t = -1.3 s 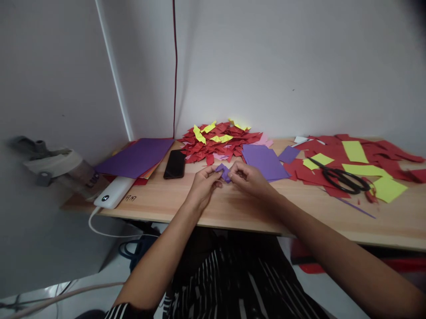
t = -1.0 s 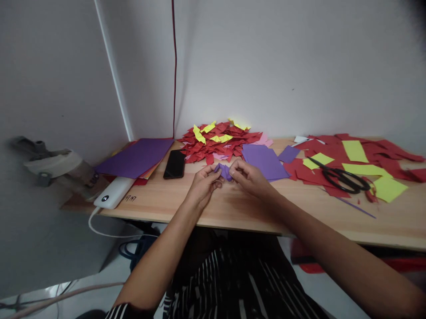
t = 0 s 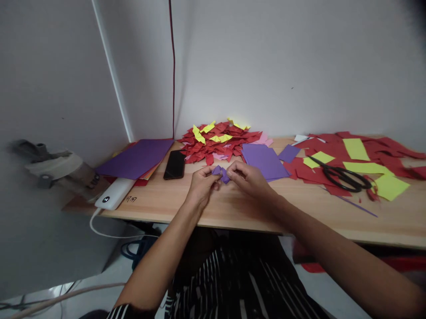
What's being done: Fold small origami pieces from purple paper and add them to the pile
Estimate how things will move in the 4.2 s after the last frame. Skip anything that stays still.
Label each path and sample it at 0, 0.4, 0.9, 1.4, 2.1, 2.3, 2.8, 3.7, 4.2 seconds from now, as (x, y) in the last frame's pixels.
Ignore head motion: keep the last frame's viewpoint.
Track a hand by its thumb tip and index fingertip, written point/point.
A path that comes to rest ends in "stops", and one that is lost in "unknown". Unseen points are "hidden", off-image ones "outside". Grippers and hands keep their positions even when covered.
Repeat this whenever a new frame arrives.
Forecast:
small folded purple paper: (221, 174) (222, 174) (224, 176) (223, 176) (224, 181) (226, 173) (230, 166) stops
left hand: (224, 175)/(221, 173) (225, 176)/(223, 174) (226, 173)/(224, 174) (225, 172)/(222, 175) (227, 174)/(224, 177) (226, 172)/(220, 170) (234, 179)/(229, 174) (232, 178)/(223, 178) (237, 178)/(224, 175)
right hand: (229, 173)/(230, 178) (230, 175)/(232, 180) (230, 176)/(235, 181) (228, 174)/(229, 179) (227, 176)/(232, 184) (230, 171)/(236, 180) (235, 165)/(242, 175) (231, 169)/(238, 177) (233, 168)/(240, 177)

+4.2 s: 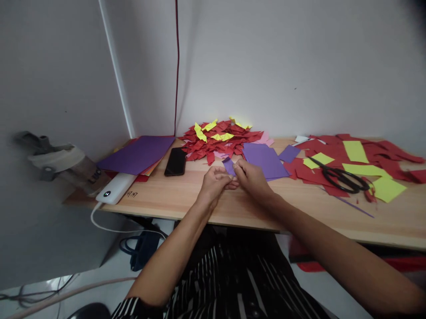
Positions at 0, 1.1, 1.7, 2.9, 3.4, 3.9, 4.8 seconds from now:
small folded purple paper: (229, 167) (228, 166) (227, 166) (229, 167) (229, 166) (226, 164) (233, 157)
left hand: (237, 176)/(225, 173) (230, 172)/(226, 183) (230, 171)/(227, 183) (230, 173)/(228, 183) (231, 172)/(229, 183) (228, 171)/(229, 180) (232, 162)/(233, 169)

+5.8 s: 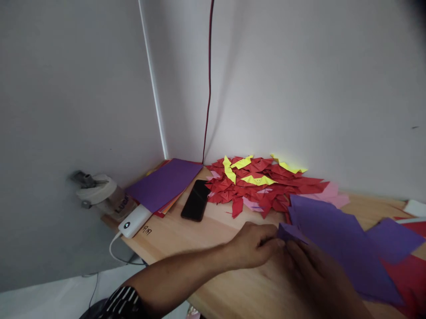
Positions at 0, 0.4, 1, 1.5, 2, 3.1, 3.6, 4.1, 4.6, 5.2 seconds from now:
small folded purple paper: (289, 233) (283, 227) (266, 215) (271, 219) (265, 221) (267, 229) (265, 223) (266, 226) (266, 224) (267, 221)
left hand: (284, 245)/(270, 248) (286, 239)/(275, 247) (273, 230)/(267, 236) (278, 233)/(272, 239) (271, 238)/(265, 243) (275, 246)/(270, 254) (272, 234)/(270, 245) (271, 232)/(265, 244) (270, 226)/(267, 235) (258, 212)/(260, 222)
right hand: (285, 242)/(281, 246) (285, 237)/(290, 255) (273, 220)/(277, 233) (279, 221)/(282, 239) (269, 226)/(277, 239) (269, 224)/(276, 239) (271, 223)/(278, 240) (271, 224)/(277, 239) (271, 225)/(269, 224) (275, 231)/(273, 226)

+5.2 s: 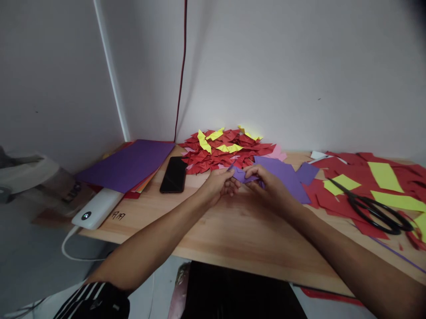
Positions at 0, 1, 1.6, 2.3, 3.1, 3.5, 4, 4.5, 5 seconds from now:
left hand: (234, 171)/(237, 177) (239, 176)/(240, 181) (239, 177)/(244, 177) (243, 177)/(248, 172) (249, 184)/(248, 175) (246, 182)/(245, 174) (244, 182)/(244, 177) (246, 180)/(241, 176) (249, 181)/(243, 176)
right hand: (248, 181)/(246, 178) (247, 187)/(243, 187) (248, 180)/(248, 181) (250, 173)/(254, 176) (249, 174)/(254, 177) (248, 173)/(251, 174) (243, 176)/(242, 176) (243, 176)/(245, 177) (242, 177)/(246, 178)

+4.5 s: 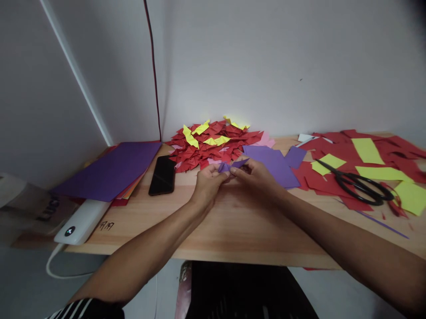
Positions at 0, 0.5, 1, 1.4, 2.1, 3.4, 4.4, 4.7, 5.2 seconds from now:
left hand: (234, 172)/(229, 169) (237, 174)/(231, 168) (238, 171)/(235, 174) (239, 176)/(237, 180) (236, 174)/(231, 163) (241, 179)/(235, 176) (239, 180)/(234, 176) (239, 174)/(235, 170) (238, 172)/(231, 169)
right hand: (231, 169)/(233, 170) (230, 169)/(235, 170) (229, 167)/(237, 175) (230, 166)/(239, 182) (235, 165)/(244, 173) (234, 169)/(239, 178) (234, 172)/(237, 179) (233, 169)/(237, 177) (232, 169)/(235, 176)

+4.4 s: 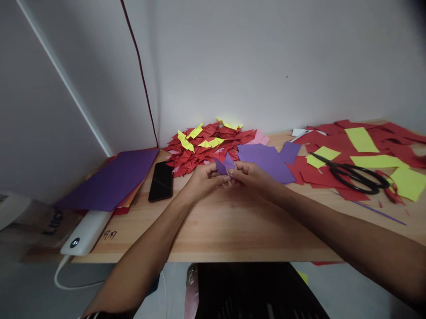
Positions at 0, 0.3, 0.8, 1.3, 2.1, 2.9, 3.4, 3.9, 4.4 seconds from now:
left hand: (233, 180)/(228, 177) (232, 174)/(229, 171) (230, 173)/(225, 170) (231, 173)/(223, 166) (228, 170)/(225, 173) (226, 169)/(218, 172) (224, 170)/(217, 170) (224, 167)/(212, 170) (227, 167)/(224, 170)

